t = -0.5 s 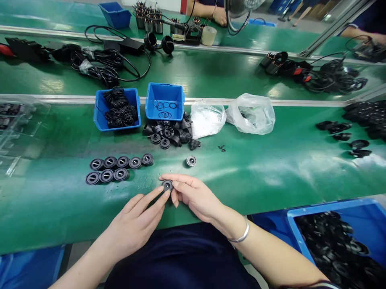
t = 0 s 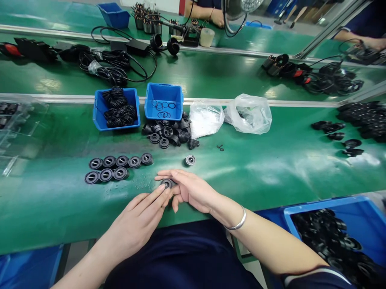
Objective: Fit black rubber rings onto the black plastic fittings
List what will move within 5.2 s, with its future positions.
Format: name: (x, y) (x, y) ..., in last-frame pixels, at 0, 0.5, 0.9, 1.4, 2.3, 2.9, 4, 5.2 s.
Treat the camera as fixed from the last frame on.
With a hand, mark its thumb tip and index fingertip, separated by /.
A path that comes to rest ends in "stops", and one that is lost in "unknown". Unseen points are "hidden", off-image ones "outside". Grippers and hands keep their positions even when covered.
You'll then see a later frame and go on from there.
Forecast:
round black plastic fitting: (167, 184) (164, 184) (144, 177) (133, 172) stops
round black plastic fitting: (190, 161) (190, 161) (190, 161) (190, 161) (172, 180) stops
left hand: (158, 215)/(170, 205) (160, 216)/(172, 204) (145, 206)/(154, 197) (135, 200)/(143, 192) (162, 196)/(165, 181) (169, 202)/(175, 194) (171, 207)/(177, 200) (172, 212)/(177, 201)
right hand: (169, 174)/(159, 176) (166, 178)/(160, 180) (172, 182)/(166, 173) (201, 164)/(197, 154) (177, 180)/(179, 186) (178, 174)/(182, 180) (171, 173)/(166, 176) (172, 169)/(165, 175)

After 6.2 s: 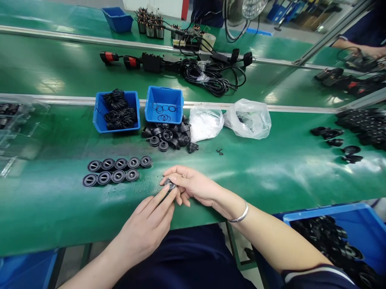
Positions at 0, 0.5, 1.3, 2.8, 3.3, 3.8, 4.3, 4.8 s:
round black plastic fitting: (170, 185) (169, 185) (148, 172) hidden hidden hidden (157, 184) (157, 184)
bunch of small black impeller rotors: hidden hidden hidden outside (8, 121) outside outside (133, 193)
left hand: (168, 219)/(176, 207) (168, 215)/(177, 203) (153, 202)/(157, 193) outside (7, 114)/outside outside outside/(35, 133) (127, 200)/(130, 166)
right hand: (169, 178)/(165, 178) (170, 173)/(166, 174) (167, 172)/(165, 164) unknown

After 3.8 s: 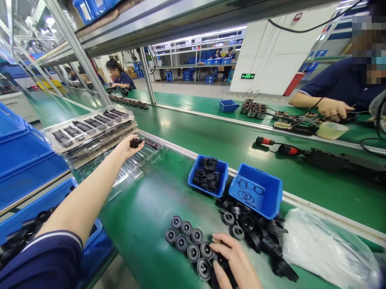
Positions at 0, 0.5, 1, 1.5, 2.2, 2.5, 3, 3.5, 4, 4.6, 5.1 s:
bunch of small black impeller rotors: (136, 143) (153, 189) outside outside outside outside (179, 288) (186, 285) outside outside outside
small black impeller rotor: hidden hidden hidden hidden hidden outside (239, 268) outside (240, 264) (224, 263) (223, 257)
left hand: (143, 135)/(143, 137) (146, 172)/(170, 181) outside/(218, 260) outside outside/(211, 282) outside/(204, 278) (188, 280)/(190, 270) outside/(203, 264) outside/(191, 271) outside outside/(205, 284)
right hand: (216, 265)/(212, 248) (223, 268)/(216, 253) (232, 276)/(222, 263) (236, 283)/(229, 271) outside outside outside/(244, 277) outside (241, 278)/(235, 256) (221, 269)/(212, 249) (224, 266)/(212, 245)

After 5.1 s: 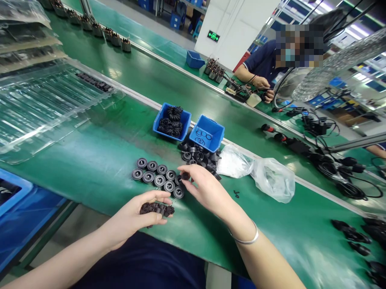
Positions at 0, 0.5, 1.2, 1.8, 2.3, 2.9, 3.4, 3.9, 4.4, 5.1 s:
bunch of small black impeller rotors: (157, 210) (168, 220) (161, 214) (156, 214) (157, 213) (157, 215) (151, 207) (152, 206) (150, 205) (146, 205)
small black impeller rotor: hidden hidden (179, 214) (189, 188) (183, 187) (178, 188) (178, 188) (178, 188) (178, 188) hidden
left hand: (165, 215)/(171, 195) (170, 230)/(184, 201) (169, 223)/(177, 200) (165, 217)/(170, 208) (165, 220)/(169, 210) (162, 222)/(166, 204) (161, 209)/(163, 199) (162, 208)/(170, 195) (160, 208)/(164, 198) (156, 205)/(160, 199)
right hand: (185, 181)/(178, 170) (183, 183)/(175, 173) (173, 233)/(171, 209) (188, 192)/(183, 183) (182, 191)/(176, 183) (160, 226)/(163, 199) (176, 176)/(169, 169) (172, 176)/(166, 170) (168, 198)/(168, 177) (178, 184)/(172, 181)

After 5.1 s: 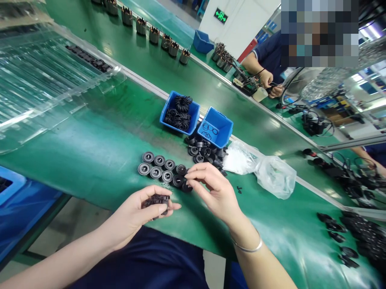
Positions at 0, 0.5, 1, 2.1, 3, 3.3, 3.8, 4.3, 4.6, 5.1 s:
bunch of small black impeller rotors: (156, 203) (157, 203) (160, 202) (146, 196) (149, 197) (149, 196) (146, 202) (147, 195) (147, 194) (146, 208)
small black impeller rotor: (189, 181) (182, 180) (179, 181) hidden hidden hidden hidden hidden hidden (175, 179)
small black impeller rotor: hidden hidden hidden hidden hidden hidden (175, 178) (171, 177) (167, 175) (165, 175)
left hand: (168, 205)/(170, 197) (165, 207)/(170, 196) (169, 209)/(171, 194) (162, 198)/(161, 191) (162, 200)/(162, 193) (160, 203)/(162, 189) (156, 204)/(158, 191) (156, 201)/(156, 188) (155, 200)/(157, 187) (150, 223)/(149, 198)
right hand: (191, 183)/(185, 180) (182, 184)/(174, 176) (180, 186)/(175, 174) (156, 212)/(157, 204) (171, 165)/(165, 158) (161, 197)/(164, 167) (172, 184)/(168, 173) (170, 180)/(160, 169) (167, 184)/(163, 167) (151, 233)/(150, 201)

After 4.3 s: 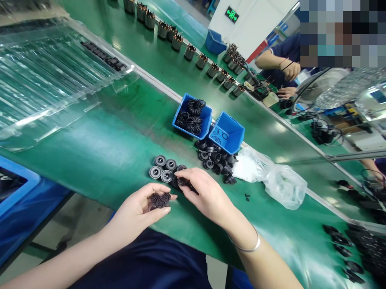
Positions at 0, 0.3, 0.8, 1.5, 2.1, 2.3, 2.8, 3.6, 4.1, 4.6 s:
bunch of small black impeller rotors: (160, 201) (160, 200) (162, 216) (160, 204) (159, 199) stops
small black impeller rotor: hidden hidden hidden (182, 164) (174, 162) (173, 162) (173, 163) (174, 163) (171, 166) (171, 166)
left hand: (169, 208)/(168, 194) (168, 206)/(169, 193) (166, 232)/(163, 205) (166, 212)/(164, 196) (164, 206)/(163, 193) (163, 204)/(165, 193) (164, 203)/(164, 192) (163, 204)/(163, 191) (164, 204)/(164, 192) (160, 206)/(158, 197)
right hand: (183, 187)/(174, 176) (182, 191)/(179, 174) (168, 244)/(166, 210) (182, 169)/(180, 157) (173, 167)/(165, 158) (171, 167)/(165, 158) (174, 168)/(164, 159) (176, 166)/(170, 156) (174, 170)/(171, 155) (158, 220)/(155, 196)

